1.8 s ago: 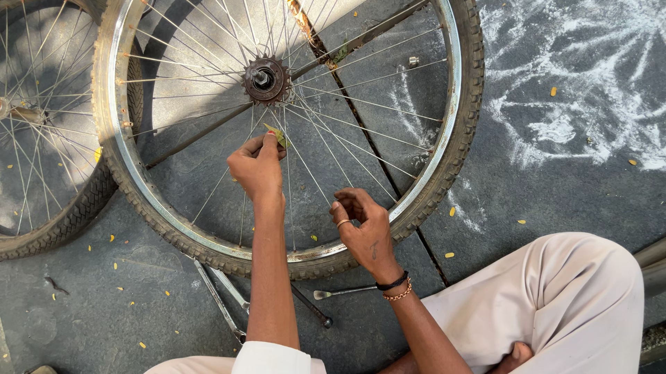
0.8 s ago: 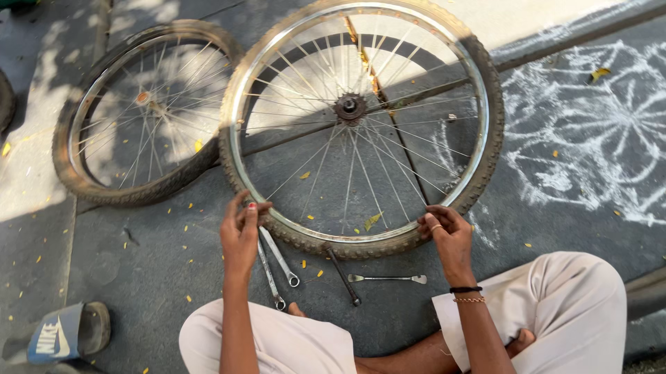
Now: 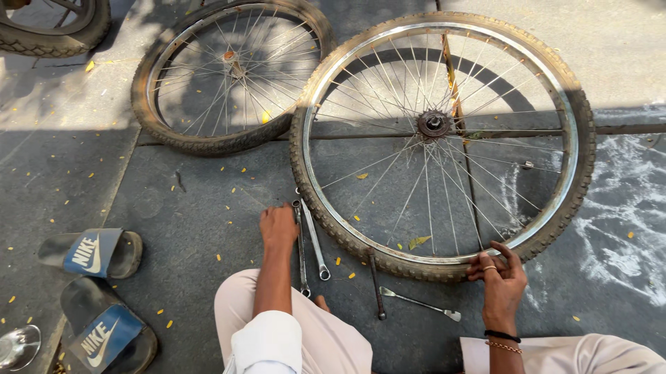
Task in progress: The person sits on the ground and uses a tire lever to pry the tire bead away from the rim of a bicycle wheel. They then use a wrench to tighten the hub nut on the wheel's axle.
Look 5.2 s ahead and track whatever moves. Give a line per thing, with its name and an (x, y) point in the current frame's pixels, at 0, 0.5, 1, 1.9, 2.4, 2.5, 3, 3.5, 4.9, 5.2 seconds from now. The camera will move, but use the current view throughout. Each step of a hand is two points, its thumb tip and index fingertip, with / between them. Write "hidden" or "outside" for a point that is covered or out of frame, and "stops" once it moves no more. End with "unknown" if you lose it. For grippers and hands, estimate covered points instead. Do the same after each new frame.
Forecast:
metal tire lever: (419, 303) (419, 303) (422, 295) (416, 294) (416, 295) (416, 295) (418, 294) (426, 291) (447, 209) (447, 210)
left hand: (293, 226)/(285, 208) (288, 211)/(302, 199) (355, 245)/(368, 240) (348, 287)/(338, 290) (332, 290)/(339, 288) (332, 289)/(339, 286) (337, 292)/(345, 288) (338, 290)/(344, 289) (337, 324)/(340, 322) (335, 324)/(338, 323)
right hand: (484, 254)/(491, 243) (484, 253)/(486, 242) (441, 310)/(447, 291) (429, 307)/(432, 302) (429, 308)/(434, 304) (429, 308)/(434, 304) (431, 308)/(435, 304) (432, 304)/(440, 300) (454, 217)/(456, 213) (454, 217)/(456, 213)

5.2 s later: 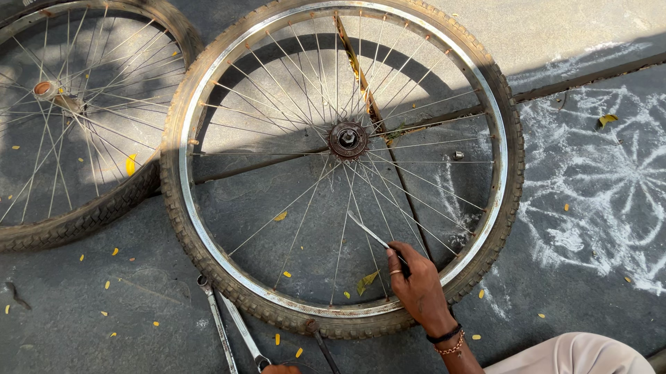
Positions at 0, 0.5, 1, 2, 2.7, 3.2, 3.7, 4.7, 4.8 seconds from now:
metal tire lever: (380, 240) (380, 239) (380, 239) (364, 230) (425, 354) outside outside outside outside
left hand: outside outside outside outside/(299, 370) outside (285, 361)/(290, 354) (281, 368)/(284, 356) outside outside
right hand: (389, 253)/(390, 244) (389, 254)/(390, 245) (388, 257)/(390, 242) (378, 239)/(379, 232) (407, 286)/(409, 282) (430, 317)/(429, 308) (427, 330)/(426, 320) (414, 329)/(413, 318) (414, 329)/(413, 318)

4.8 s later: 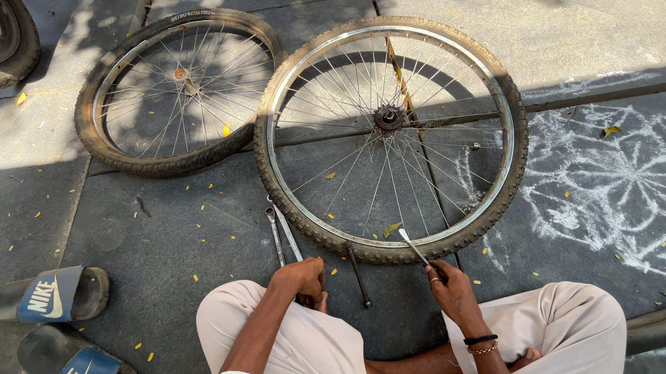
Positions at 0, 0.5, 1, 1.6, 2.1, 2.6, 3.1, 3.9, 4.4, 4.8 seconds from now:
metal tire lever: (420, 255) (417, 256) (412, 271) (409, 282) (414, 282) stops
bright silver ring wrench: (288, 236) (289, 239) (267, 217) (383, 238) (408, 256) (406, 248) (425, 154) (407, 147) (413, 117) (408, 106)
left hand: (317, 299)/(318, 293) (289, 239)/(281, 236) (271, 218)/(274, 231) (375, 255)/(381, 269) (406, 262)/(414, 287) (391, 257)/(385, 273) (399, 267)/(398, 274) (410, 280)/(410, 286) (409, 284)/(409, 289) (413, 286)/(412, 289)
right hand: (428, 268)/(429, 264) (425, 270)/(426, 266) (424, 279)/(421, 271) (420, 272)/(421, 267) (405, 273)/(397, 271) (416, 273)/(419, 278) (435, 191)/(436, 185) (417, 173)/(416, 180) (427, 103)/(436, 118) (377, 39)/(387, 73)

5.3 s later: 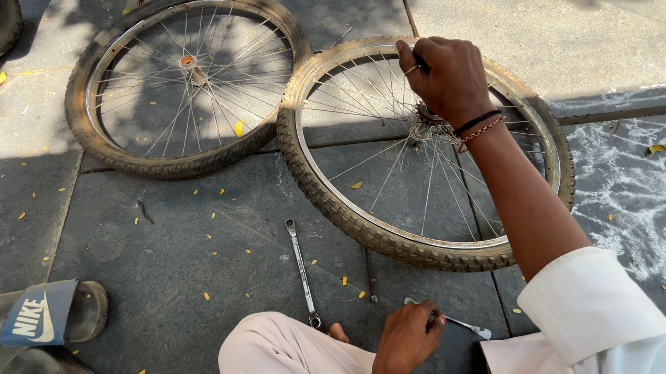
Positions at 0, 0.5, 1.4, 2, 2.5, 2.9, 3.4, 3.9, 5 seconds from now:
bicycle wheel with sprocket: (425, 150) (425, 144) (421, 150) (423, 149) (426, 143) (431, 142) (445, 132) (434, 140) (437, 139)
bright silver ring wrench: (454, 111) (450, 95) (481, 106) hidden hidden hidden (462, 84) (472, 114) (469, 146)
left hand: (441, 322)/(437, 323) (431, 305)/(426, 306) (429, 292)/(416, 280) (419, 291)/(402, 263) (387, 270)/(374, 258) (384, 273)/(381, 265) (387, 274)/(384, 266) (395, 278)/(393, 269) (403, 282)/(399, 271)
right hand: (398, 47)/(420, 74) (444, 55)/(466, 78) (512, 42)/(505, 79) (400, 47)/(419, 75) (402, 37)/(429, 58) (435, 50)/(464, 76) (468, 38)/(478, 62) (470, 123)/(494, 138) (470, 171)/(477, 172)

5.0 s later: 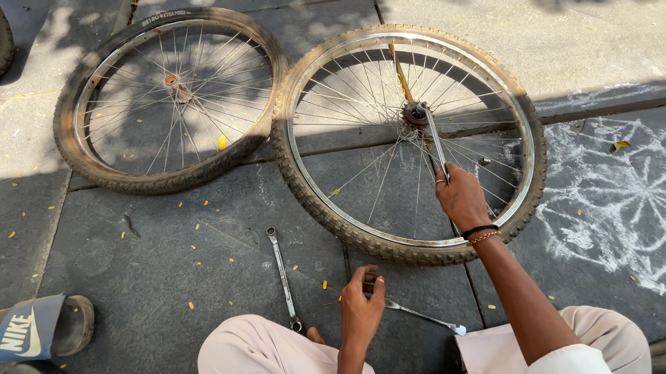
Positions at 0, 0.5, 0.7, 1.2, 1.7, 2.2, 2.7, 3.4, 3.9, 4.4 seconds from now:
bicycle wheel with sprocket: (409, 141) (410, 142) (410, 142) (410, 142) (410, 142) (410, 142) (410, 142) (410, 142) (410, 142) (429, 141)
bright silver ring wrench: (437, 145) (480, 91) (466, 92) (426, 111) (436, 99) (430, 107) (381, 276) (388, 266) (400, 273) (400, 273)
left hand: (381, 279)/(377, 270) (381, 281)/(378, 271) (381, 280)/(378, 270) (382, 281)/(377, 271) (383, 279)/(378, 269) (379, 281)/(374, 271) (342, 269)/(338, 262) (337, 317)/(317, 330) (340, 312)/(321, 319) (344, 284)/(329, 296)
right hand: (440, 170)/(447, 170) (468, 141)/(467, 143) (453, 129)/(453, 140) (436, 129)/(439, 141) (436, 125)/(438, 138) (439, 126)/(443, 141) (411, 311)/(420, 311) (409, 309)/(409, 302) (418, 288)/(425, 268) (468, 244)/(472, 227)

